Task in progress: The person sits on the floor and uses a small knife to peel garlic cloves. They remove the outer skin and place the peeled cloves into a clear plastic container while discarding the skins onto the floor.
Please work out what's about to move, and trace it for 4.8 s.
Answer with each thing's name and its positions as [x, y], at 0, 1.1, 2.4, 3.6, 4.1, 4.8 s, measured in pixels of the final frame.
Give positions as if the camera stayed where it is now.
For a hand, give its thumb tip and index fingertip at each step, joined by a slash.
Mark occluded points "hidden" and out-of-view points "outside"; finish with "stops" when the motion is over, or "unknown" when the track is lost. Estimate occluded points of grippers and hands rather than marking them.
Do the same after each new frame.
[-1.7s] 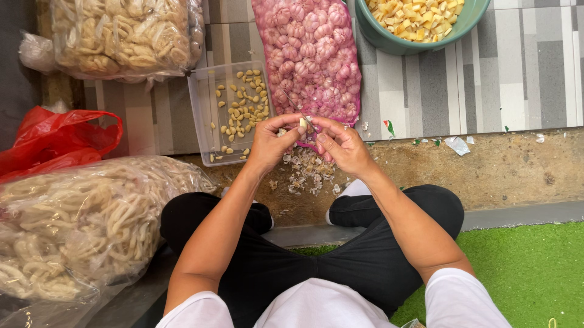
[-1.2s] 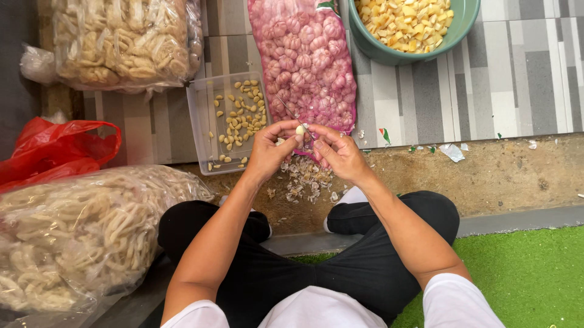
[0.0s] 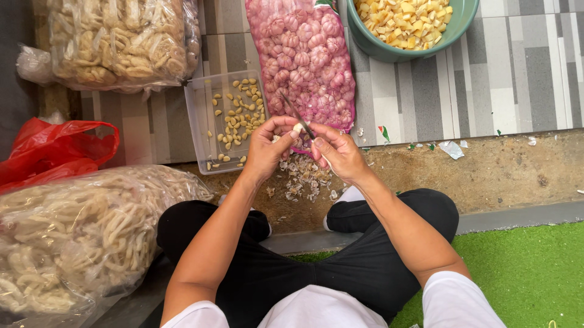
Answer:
small knife: [305, 128] [301, 126] [306, 141] [316, 149] [309, 146] [313, 142]
large garlic clove: [276, 139] [277, 138] [270, 138] [300, 132] [299, 140] [287, 139]
left hand: [295, 133]/[295, 122] [295, 136]/[294, 128] [293, 140]/[291, 129] [299, 134]/[298, 117] [308, 150]/[311, 126] [305, 137]/[304, 131]
right hand: [318, 142]/[309, 125] [316, 145]/[307, 129] [318, 139]/[311, 122] [327, 147]/[316, 128] [320, 155]/[310, 134] [322, 146]/[312, 130]

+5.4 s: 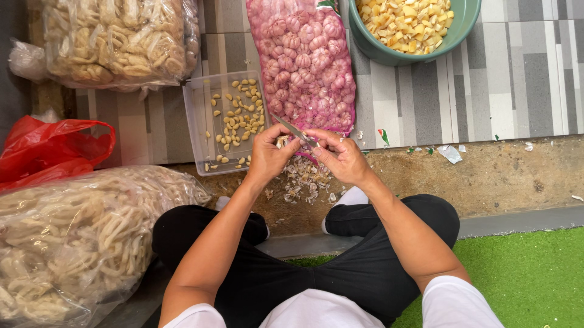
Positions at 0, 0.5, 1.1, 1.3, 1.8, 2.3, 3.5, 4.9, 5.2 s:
small knife: [304, 138] [305, 140] [308, 133] [311, 135] [316, 130] [305, 136] stops
right hand: [314, 152]/[308, 131] [313, 152]/[306, 135] [317, 147]/[311, 136] [317, 148]/[311, 136] [323, 143]/[316, 128] [314, 149]/[306, 132] stops

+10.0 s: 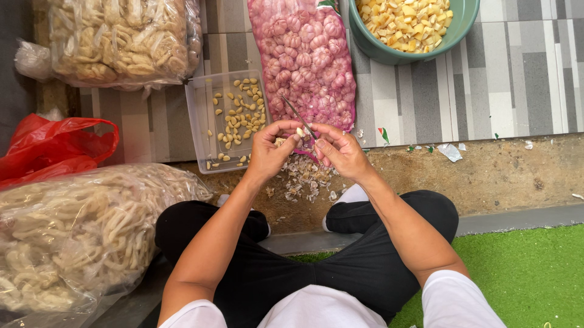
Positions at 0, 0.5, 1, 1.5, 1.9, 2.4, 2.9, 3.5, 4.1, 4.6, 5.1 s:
small knife: [308, 130] [306, 137] [307, 138] [308, 135] [311, 151] [316, 143] [314, 137] [314, 136] [314, 135] [309, 131] [309, 124]
large garlic clove: [279, 141] [277, 141] [279, 142] [265, 128] [254, 118] [299, 131] [301, 132] [298, 130] [303, 134] stops
left hand: [298, 137]/[301, 126] [295, 136]/[296, 127] [297, 138]/[301, 126] [255, 133]/[250, 120] [260, 116]/[260, 98] [297, 135]/[300, 120] [302, 137]/[302, 124] [303, 134]/[303, 126] [305, 138]/[301, 129] [306, 140]/[303, 130] [305, 144]/[307, 130]
right hand: [318, 144]/[310, 127] [313, 148]/[304, 130] [313, 148]/[305, 129] [323, 146]/[312, 137] [330, 157]/[318, 153] [322, 147]/[314, 121] [318, 144]/[311, 124] [316, 145]/[311, 124] [313, 145]/[308, 127] [314, 143]/[309, 129] [318, 139]/[309, 132]

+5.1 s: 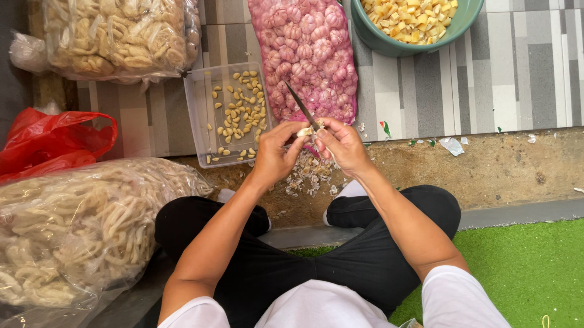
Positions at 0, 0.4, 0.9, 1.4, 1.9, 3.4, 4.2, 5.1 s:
small knife: [309, 118] [313, 127] [321, 119] [308, 132] [308, 125] [308, 130] [307, 121] [304, 125]
left hand: [305, 138]/[308, 123] [298, 131]/[303, 119] [298, 132]/[301, 118] [298, 130]/[303, 123] [298, 129]/[303, 126] [304, 134]/[303, 118] [302, 132]/[303, 119] [298, 129]/[300, 115]
right hand: [319, 133]/[310, 126] [319, 138]/[314, 126] [334, 134]/[323, 126] [319, 145]/[311, 125] [320, 141]/[313, 125] [315, 141]/[309, 124] [319, 137]/[309, 124] [314, 141]/[309, 123]

